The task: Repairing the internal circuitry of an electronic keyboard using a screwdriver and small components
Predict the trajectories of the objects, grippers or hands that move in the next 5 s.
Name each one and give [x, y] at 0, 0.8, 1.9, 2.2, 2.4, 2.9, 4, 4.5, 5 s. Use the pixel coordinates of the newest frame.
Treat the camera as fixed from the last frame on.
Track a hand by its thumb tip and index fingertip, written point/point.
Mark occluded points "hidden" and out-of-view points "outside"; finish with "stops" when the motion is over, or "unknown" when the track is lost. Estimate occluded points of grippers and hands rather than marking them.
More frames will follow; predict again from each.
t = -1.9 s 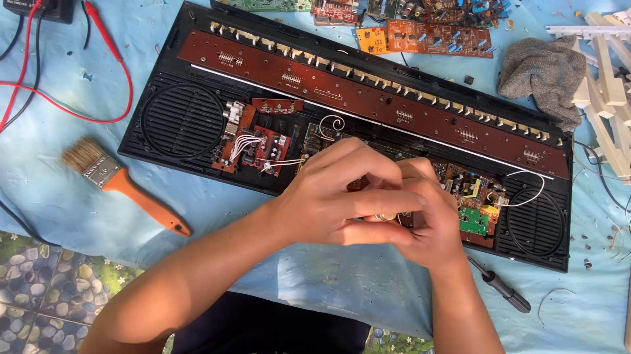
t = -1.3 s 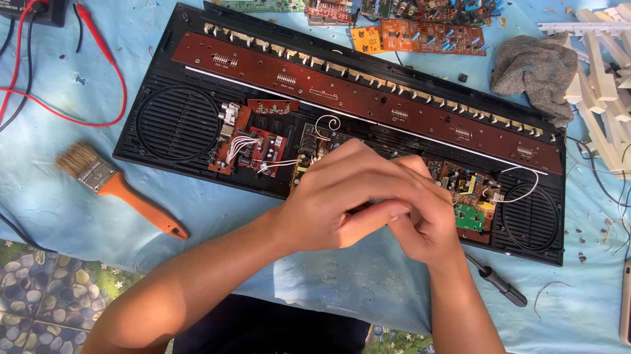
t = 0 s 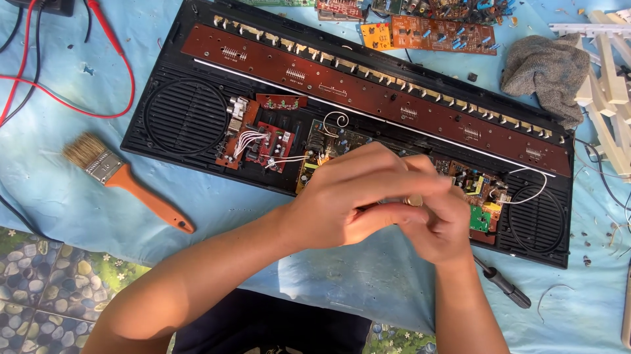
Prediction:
clear-handled screwdriver with brass cap: [406, 201] [405, 216] [391, 205] [387, 199] [403, 207] [398, 207] [400, 217] [397, 204] hidden
left hand: [424, 207]/[437, 180] [427, 243]/[436, 211] [421, 219]/[428, 195] [416, 214]/[423, 188] [419, 223]/[435, 196] [420, 217]/[432, 194] [410, 220]/[433, 216] [421, 217]/[421, 200] [429, 223]/[439, 219]
right hand: [401, 213]/[401, 206] [377, 211]/[402, 206] [388, 215]/[387, 197] [395, 209]/[378, 184] [399, 216]/[407, 203] [407, 224]/[390, 191] [383, 209]/[405, 214] [392, 214]/[397, 193] [404, 221]/[388, 205]

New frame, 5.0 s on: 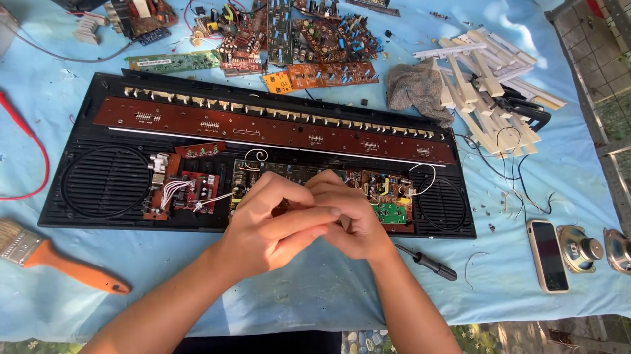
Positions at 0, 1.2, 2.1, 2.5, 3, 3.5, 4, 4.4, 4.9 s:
clear-handled screwdriver with brass cap: hidden [414, 155] [483, 170] [480, 174] [477, 174] [470, 168] [478, 167] [478, 165] [468, 164]
left hand: [325, 221]/[332, 215] [314, 193]/[307, 199] [348, 249]/[350, 236] [352, 299]/[343, 266] [301, 332]/[315, 318] [354, 348]/[350, 283] [357, 298]/[333, 282] [355, 295]/[334, 279] [355, 293]/[335, 279]
right hand: [309, 225]/[296, 215] [449, 151]/[480, 131] [477, 163]/[489, 157] [476, 168]/[480, 168] [473, 167]/[477, 170] [469, 163]/[495, 155] [481, 162]/[506, 155] [477, 160]/[505, 150] [464, 162]/[492, 143]

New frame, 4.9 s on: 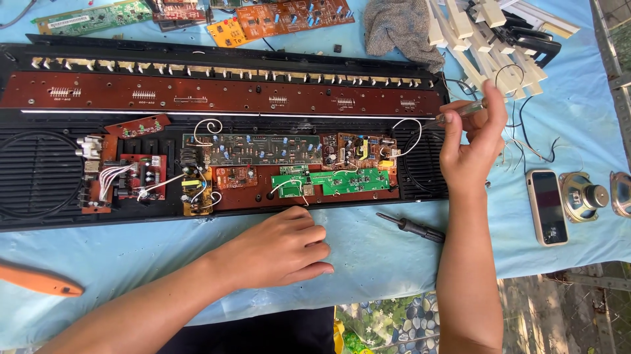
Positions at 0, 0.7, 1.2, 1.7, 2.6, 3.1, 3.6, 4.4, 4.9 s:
clear-handled screwdriver with brass cap: [457, 114] [458, 106] [448, 109] [451, 103] [445, 106] [448, 105] [445, 106] [451, 108] [451, 113]
left hand: [332, 272]/[310, 258] [328, 271]/[312, 255] [325, 269]/[313, 254] [325, 270]/[309, 257] outside unknown
right hand: [453, 113]/[487, 86] [445, 114]/[451, 115] [436, 117]/[439, 116] [440, 117]/[444, 112] [435, 119]/[444, 115] [437, 119]/[444, 116] [436, 120]/[441, 116] [444, 116]/[441, 113] [439, 123]/[448, 122]

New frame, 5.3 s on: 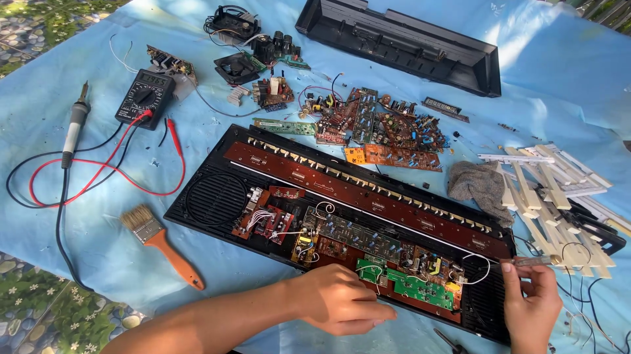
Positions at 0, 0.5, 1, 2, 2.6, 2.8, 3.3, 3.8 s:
clear-handled screwdriver with brass cap: [522, 263] [518, 260] [523, 260] [521, 261] [531, 274] [538, 273] [526, 266] [511, 262]
left hand: [376, 318]/[390, 313] [377, 316]/[389, 312] [377, 315]/[390, 311] [376, 313]/[391, 308] [373, 319]/[387, 316] [379, 316]/[391, 312] [379, 305]/[392, 308] [375, 305]/[386, 300]
right hand: [509, 266]/[521, 269] [504, 264]/[517, 267] [508, 260]/[520, 264] [506, 258]/[521, 267] [518, 270]/[528, 268] [521, 271]/[530, 274] [508, 264]/[520, 270] [498, 262]/[504, 258]

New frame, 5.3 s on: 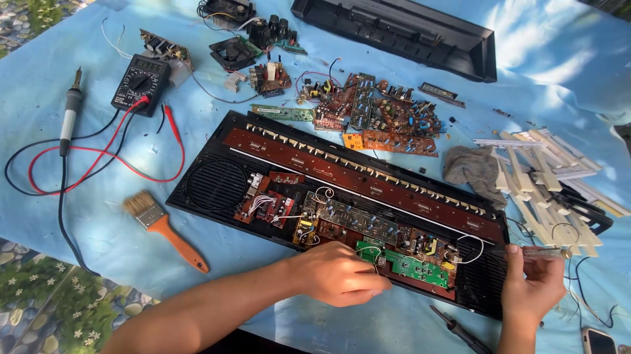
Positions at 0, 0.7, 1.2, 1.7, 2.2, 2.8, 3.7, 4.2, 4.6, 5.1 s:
clear-handled screwdriver with brass cap: [530, 253] [492, 187] [399, 146] [379, 150] [373, 154] [377, 153] [355, 157] [356, 157] [350, 149] [347, 151]
left hand: [375, 286]/[383, 286] [375, 278]/[377, 279] [348, 203]/[341, 178] [344, 206]/[326, 176] stops
right hand: [515, 246]/[528, 252] [479, 183]/[530, 166] [394, 147]/[420, 119] [383, 143]/[389, 130] [379, 138]/[384, 137] [388, 132]/[395, 134] [359, 140]/[367, 139] [362, 142]/[369, 138] [356, 138]/[359, 121] [347, 139]/[347, 142]

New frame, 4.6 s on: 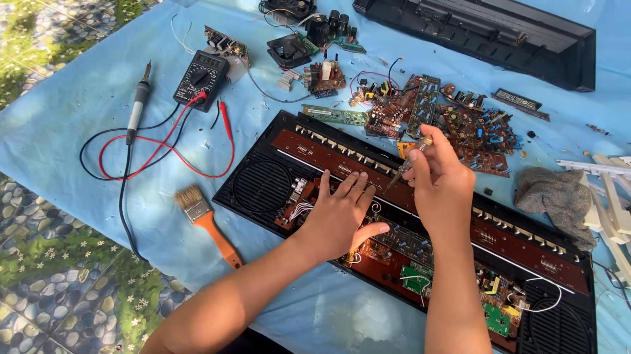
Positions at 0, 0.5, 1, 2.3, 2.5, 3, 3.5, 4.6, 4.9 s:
clear-handled screwdriver with brass cap: [408, 163] [404, 165] [403, 168] [402, 168] [404, 167] [399, 168] [396, 172] [399, 167] [401, 168]
right hand: [417, 153]/[423, 132] [406, 152]/[405, 155] [407, 155]/[408, 162] [407, 152]/[405, 157] [410, 155]/[401, 153] [403, 156]/[395, 155] [403, 158]/[416, 127] [407, 151]/[408, 135] [409, 153]/[413, 140]

